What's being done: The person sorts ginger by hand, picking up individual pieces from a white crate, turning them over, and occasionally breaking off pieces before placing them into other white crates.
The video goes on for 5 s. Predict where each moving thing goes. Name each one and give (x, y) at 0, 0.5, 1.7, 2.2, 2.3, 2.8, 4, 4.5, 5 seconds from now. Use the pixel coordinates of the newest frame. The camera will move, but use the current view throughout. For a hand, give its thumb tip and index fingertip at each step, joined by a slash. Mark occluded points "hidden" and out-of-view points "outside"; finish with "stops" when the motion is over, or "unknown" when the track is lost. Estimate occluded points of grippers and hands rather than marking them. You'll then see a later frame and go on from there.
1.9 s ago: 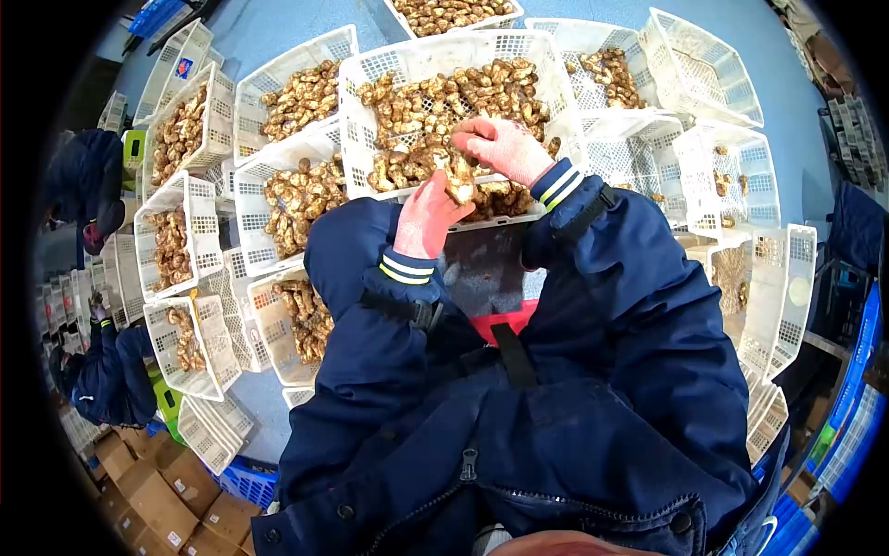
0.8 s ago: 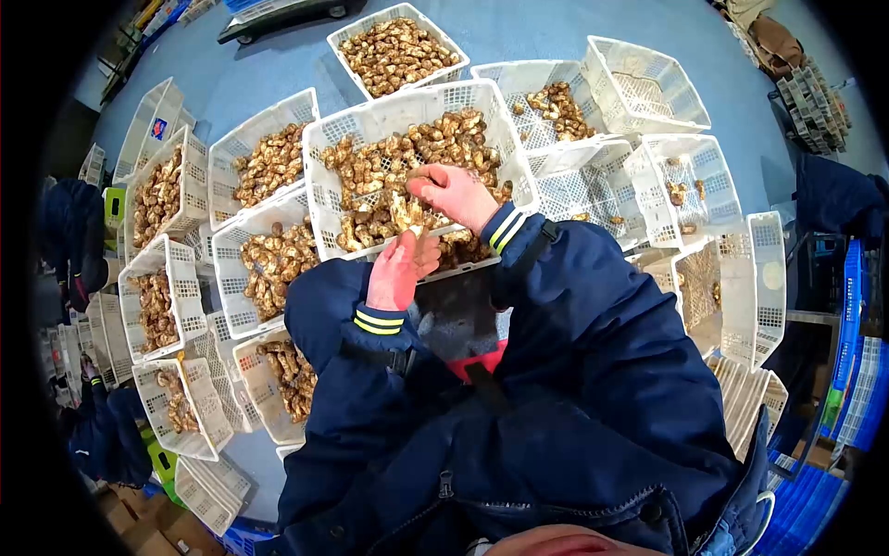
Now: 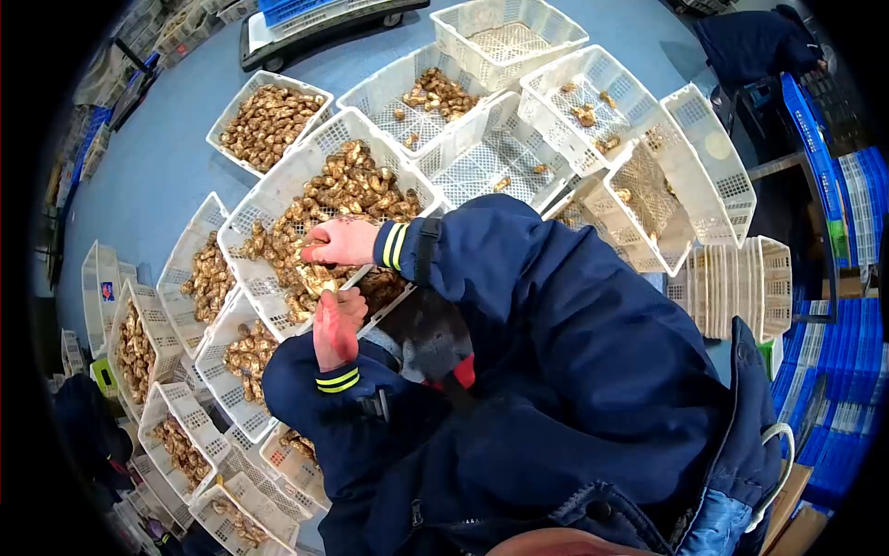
large pale ginger piece: (317, 275) (312, 277) (312, 260) (323, 281) (323, 278) (306, 289) (319, 288) (550, 83) hidden
left hand: (322, 292)/(345, 291) (305, 295)/(327, 293) (332, 298)/(335, 283) (321, 296)/(327, 284) (322, 297)/(328, 284) (297, 306)/(324, 281) (303, 299)/(323, 278) (318, 295)/(341, 281) (326, 289)/(350, 276)
right hand: (305, 256)/(312, 244) (304, 253)/(315, 249) (307, 226)/(297, 226) (307, 253)/(301, 248) (305, 246)/(300, 239) (293, 245)/(295, 266) (308, 263)/(298, 257) (547, 84)/(547, 74) (406, 86)/(399, 80)

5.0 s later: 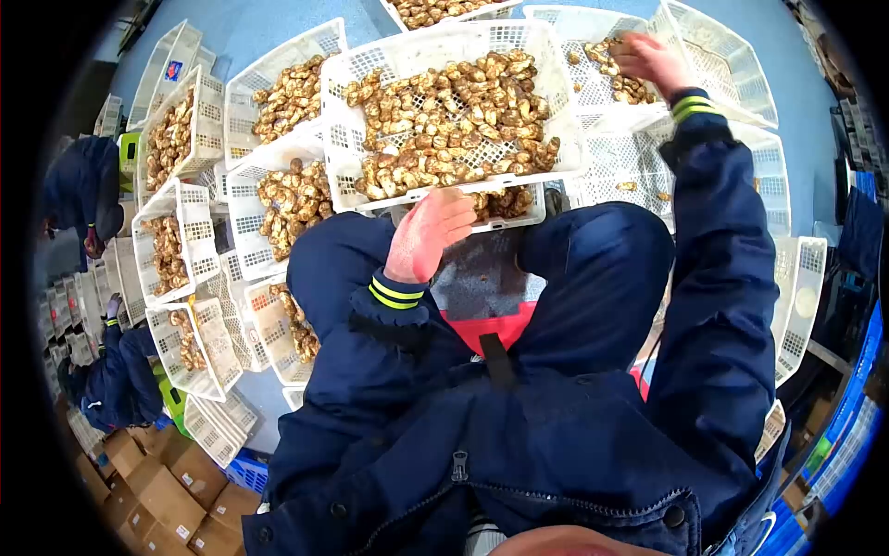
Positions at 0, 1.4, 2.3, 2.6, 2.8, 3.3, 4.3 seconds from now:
ginger piece with white end: hidden (389, 188) (397, 183) (402, 174) (406, 191) (506, 115) hidden
left hand: (429, 190)/(460, 190) (373, 189)/(410, 169) (391, 185)/(406, 170) (383, 185)/(410, 167) (388, 184)/(407, 166) (387, 197)/(408, 175) (405, 191)/(421, 178)
right hand: (628, 49)/(621, 38) (417, 206)/(410, 185) (416, 207)/(409, 154) (420, 202)/(412, 158) (423, 199)/(404, 179) (517, 115)/(508, 111) (481, 100)/(480, 79)

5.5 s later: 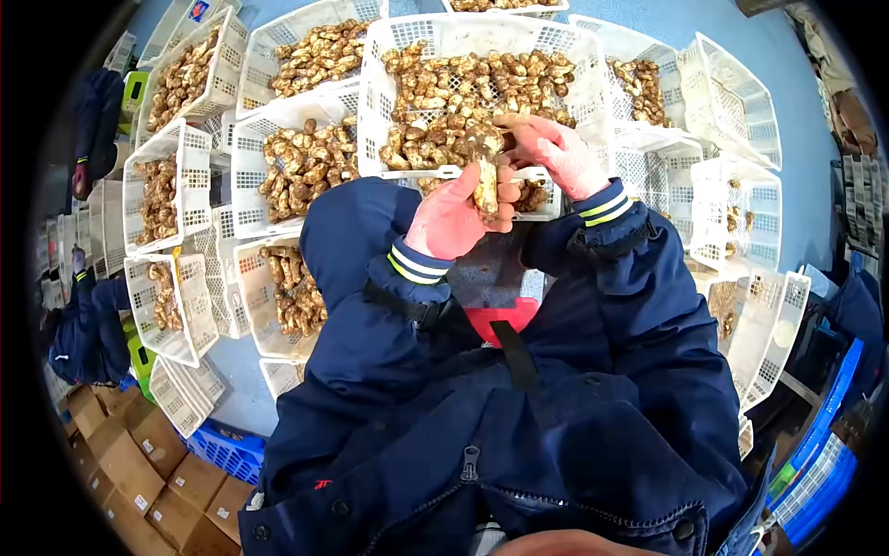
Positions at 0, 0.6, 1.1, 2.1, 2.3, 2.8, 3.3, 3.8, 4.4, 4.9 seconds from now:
long pale ginger piece: (485, 178) (249, 143) hidden hidden hidden hidden hidden hidden hidden hidden
stubby brown ginger piece: hidden hidden hidden (482, 144) (527, 118) hidden hidden hidden hidden hidden
small tan ginger piece: hidden hidden hidden hidden hidden hidden (505, 79) (519, 108) hidden hidden
left hand: (466, 160)/(506, 164) (260, 156)/(311, 102) (348, 134)/(389, 112) (445, 149)/(458, 141) (436, 143)/(453, 139) (442, 138)/(463, 138) (442, 139)/(464, 139) (444, 149)/(462, 148) (453, 144)/(475, 145) (448, 141)/(469, 141)
right hand: (525, 130)/(501, 120) (553, 86)/(554, 82) (548, 127)/(543, 118) (500, 157)/(484, 135) (544, 116)/(531, 105) (525, 91)/(530, 82) (514, 82)/(496, 62) (543, 98)/(517, 72) (525, 71)/(513, 57) (487, 65)/(484, 63)

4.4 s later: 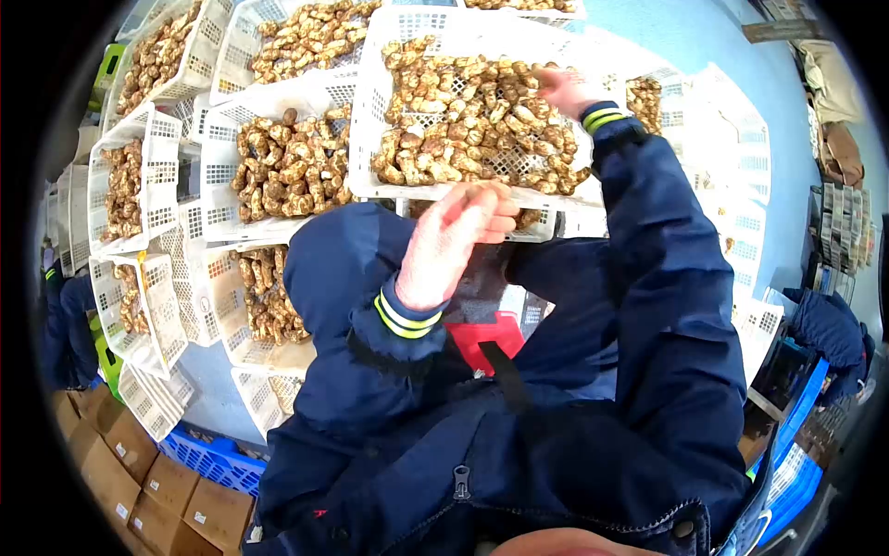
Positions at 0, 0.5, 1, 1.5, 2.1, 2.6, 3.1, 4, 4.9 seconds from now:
slender pale ginger piece: hidden hidden (535, 170) (480, 173) (486, 191) (625, 173) hidden hidden hidden
left hand: (483, 191)/(502, 189) (478, 188)/(497, 185) (486, 200)/(501, 194) (476, 200)/(470, 150) (479, 211)/(481, 161) (481, 204)/(486, 172) (472, 209)/(487, 185) (487, 205)/(506, 197) (493, 207)/(510, 198)
right hand: (543, 88)/(532, 70) (509, 80)/(503, 75) (568, 158)/(531, 122) (519, 196)/(499, 144) (498, 202)/(495, 174) (638, 198)/(633, 167) (651, 303)/(651, 299) (463, 105)/(446, 102) (460, 111)/(446, 109)

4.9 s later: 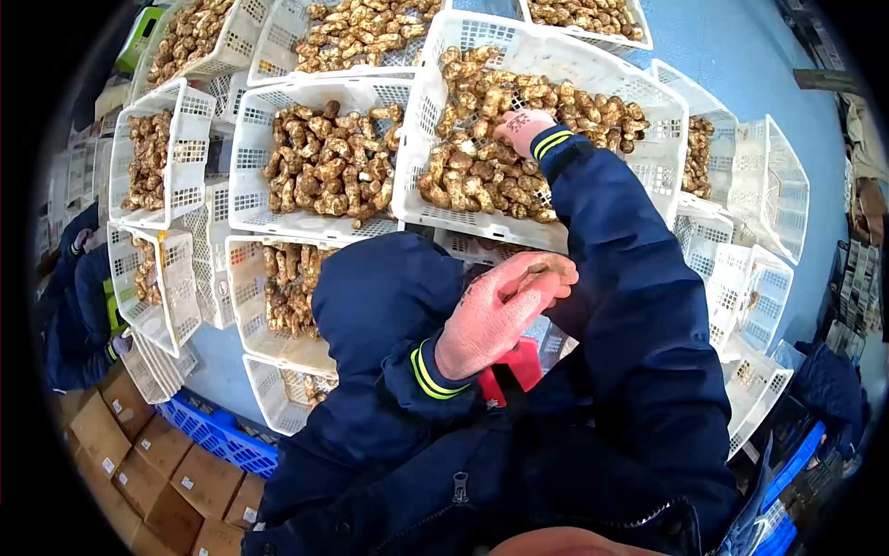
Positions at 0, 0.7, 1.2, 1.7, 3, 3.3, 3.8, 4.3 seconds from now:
knobby tan ginger piece: hidden (540, 147) (668, 156) hidden hidden hidden hidden hidden
long pale ginger piece: hidden hidden hidden hidden (525, 279) (458, 233) hidden hidden
left hand: (550, 278)/(567, 267) (550, 277)/(565, 262) (543, 281)/(560, 267) (555, 287)/(572, 271) (510, 256)/(531, 245) (423, 240)/(476, 214) (414, 217)/(478, 196) (517, 255)/(523, 222)
right hand: (516, 135)/(501, 130) (571, 152)/(538, 97) (683, 147)/(669, 122) (652, 115)/(647, 110) (565, 309)/(553, 295) (612, 161)/(602, 142) (535, 152)/(532, 135) (580, 258)/(567, 206)

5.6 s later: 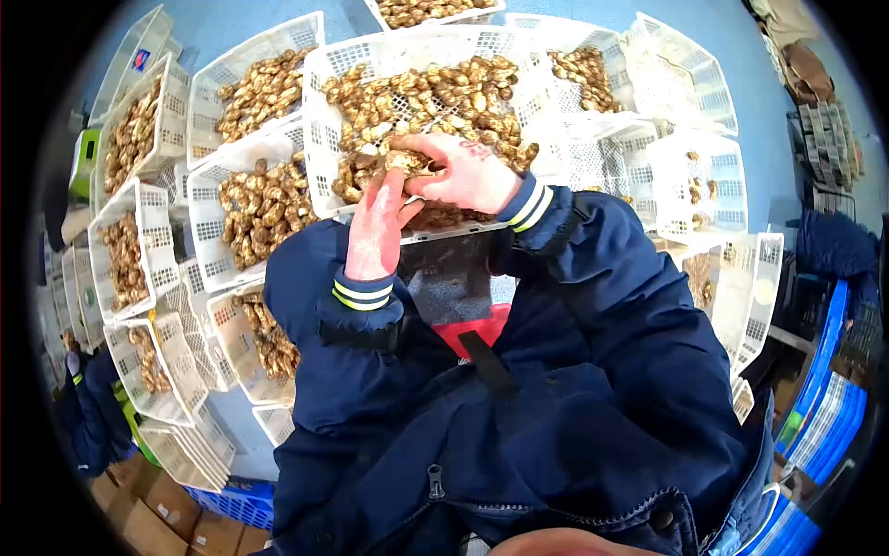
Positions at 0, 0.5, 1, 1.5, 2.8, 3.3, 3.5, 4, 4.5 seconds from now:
knobby pale ginger piece: (406, 164) (582, 64) hidden hidden hidden hidden hidden hidden hidden
long tan ginger piece: hidden hidden hidden hidden hidden hidden (353, 112) (394, 127) hidden
left hand: (385, 180)/(395, 166) (412, 185)/(435, 174) (406, 178)/(429, 172) (408, 182)/(428, 176) (349, 184)/(360, 166) (347, 176)/(367, 161) (345, 182)/(362, 165) (367, 184)/(386, 173) (335, 178)/(363, 168)
right hand: (415, 178)/(402, 136) (588, 54)/(576, 48) (388, 130)/(405, 117) (428, 84)/(408, 75) (344, 78)/(345, 69) (362, 123)/(357, 118) (360, 99)/(347, 92) (392, 114)/(379, 103) (359, 112)/(354, 109)

